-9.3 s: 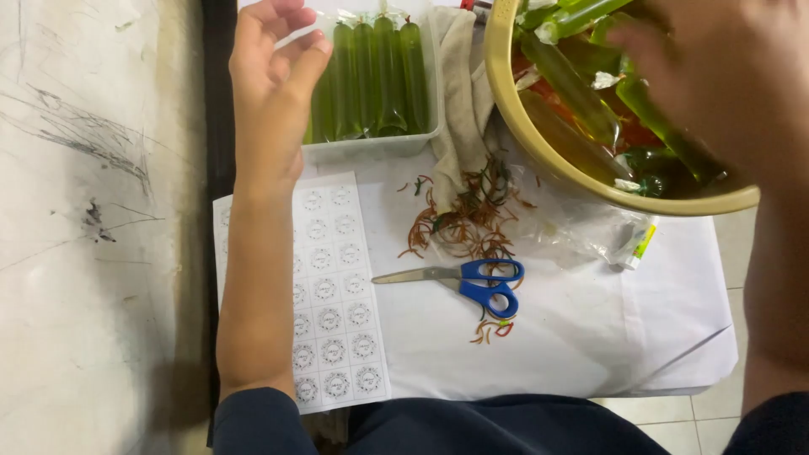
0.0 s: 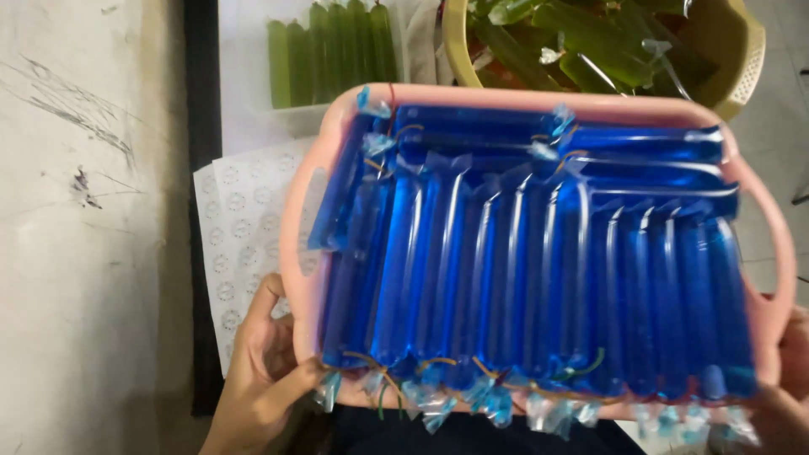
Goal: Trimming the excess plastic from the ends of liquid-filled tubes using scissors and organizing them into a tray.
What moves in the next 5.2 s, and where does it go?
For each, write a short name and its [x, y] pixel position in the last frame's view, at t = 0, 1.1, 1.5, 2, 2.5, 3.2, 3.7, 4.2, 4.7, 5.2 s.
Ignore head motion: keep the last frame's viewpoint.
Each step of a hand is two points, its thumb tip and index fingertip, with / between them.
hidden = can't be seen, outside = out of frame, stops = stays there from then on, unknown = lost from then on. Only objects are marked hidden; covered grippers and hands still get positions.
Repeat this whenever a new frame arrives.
pink tray of blue tubes: [531, 253] [481, 292] [463, 295] [456, 296] [455, 303] [463, 318] [467, 320] [466, 317] [467, 310] [467, 307]
left hand: [336, 357]/[313, 307] [311, 387]/[295, 343] [323, 375]/[307, 339] [323, 368]/[310, 336] [325, 385]/[312, 355] [343, 410]/[325, 377] [349, 417]/[332, 376] [348, 414]/[329, 381] [345, 397]/[328, 364] [344, 394]/[327, 362]

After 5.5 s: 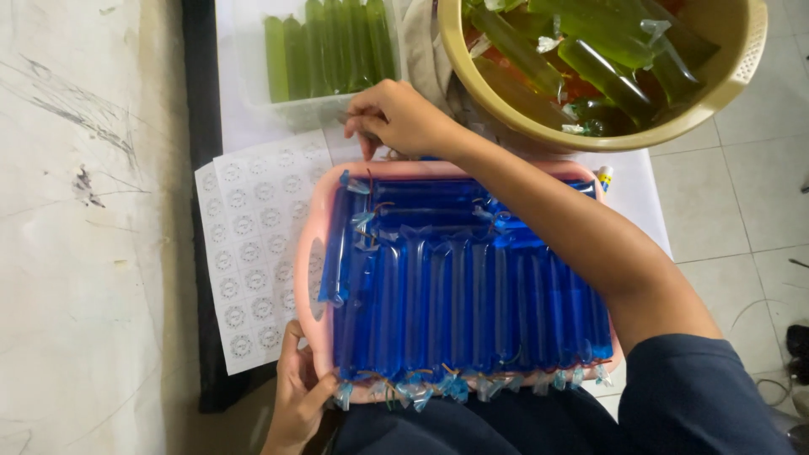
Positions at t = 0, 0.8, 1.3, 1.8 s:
white sheets of round stickers: [272, 250] [272, 250] [272, 250] [249, 260]
left hand: [342, 368]/[323, 337] [338, 352]/[323, 324] stops
right hand: [351, 119]/[362, 138] [437, 207]/[437, 201] [264, 171]/[207, 158] [184, 158]/[173, 146]

